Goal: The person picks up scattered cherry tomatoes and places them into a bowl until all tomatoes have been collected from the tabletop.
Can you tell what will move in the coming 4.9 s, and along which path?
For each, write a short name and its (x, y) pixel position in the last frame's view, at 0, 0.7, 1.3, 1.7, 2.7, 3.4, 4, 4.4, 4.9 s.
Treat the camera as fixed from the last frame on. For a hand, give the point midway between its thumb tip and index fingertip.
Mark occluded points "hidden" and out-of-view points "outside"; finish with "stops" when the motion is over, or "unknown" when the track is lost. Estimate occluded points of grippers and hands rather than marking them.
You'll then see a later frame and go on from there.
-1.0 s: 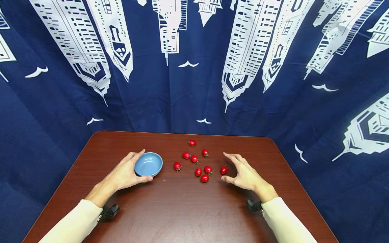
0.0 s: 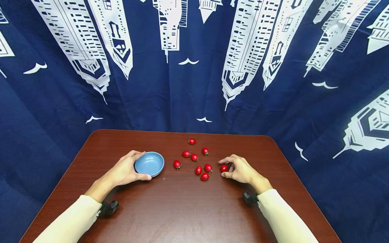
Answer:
red cherry tomato: (224, 168) (223, 168) (221, 161) (209, 158) (163, 156) (151, 162) (158, 167) stops
right hand: (225, 169) (225, 170) (222, 163) (210, 159) (164, 158) (152, 162) (157, 161) (166, 161) (187, 160)

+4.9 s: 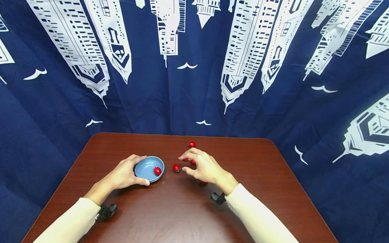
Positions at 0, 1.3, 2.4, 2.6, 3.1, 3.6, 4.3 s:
red cherry tomato: (202, 182) (202, 182) (202, 183) (201, 182) (192, 176) (181, 168) (162, 158)
right hand: (186, 164) (207, 183) (205, 185) (205, 184) (196, 178) (185, 169) (166, 160)

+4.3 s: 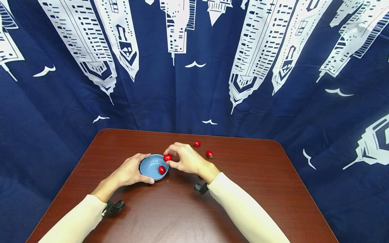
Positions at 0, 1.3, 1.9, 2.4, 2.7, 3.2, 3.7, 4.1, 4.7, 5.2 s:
red cherry tomato: (168, 158) (153, 162) (150, 166) stops
right hand: (171, 159) (154, 160) (159, 159) (166, 161) (174, 163) (189, 165) (204, 172) (210, 173) (211, 172) (214, 173)

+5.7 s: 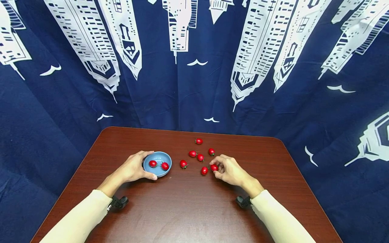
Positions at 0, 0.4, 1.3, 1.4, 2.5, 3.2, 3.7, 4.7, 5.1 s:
red cherry tomato: (215, 168) (211, 166) (191, 163) (186, 162) (161, 154) (160, 154) (160, 160) stops
right hand: (217, 169) (214, 167) (194, 164) (189, 163) (164, 155) (163, 155) (163, 154) (174, 157) (186, 161)

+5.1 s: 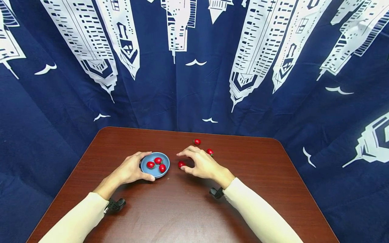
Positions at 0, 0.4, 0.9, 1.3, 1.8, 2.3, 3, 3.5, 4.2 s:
red cherry tomato: hidden (202, 171) (202, 171) (202, 171) (202, 171) (203, 173) (201, 172) (196, 171) (186, 170)
right hand: (184, 162) (196, 167) (202, 171) (203, 172) (203, 173) (204, 174) (201, 173) (197, 172) (187, 171)

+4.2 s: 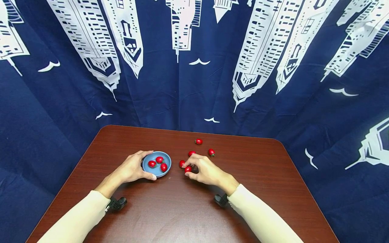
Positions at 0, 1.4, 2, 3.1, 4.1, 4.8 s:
red cherry tomato: (188, 169) (158, 164) (157, 164) (156, 169) stops
right hand: (189, 171) (159, 166) (158, 167) (160, 166) (172, 165) (184, 166)

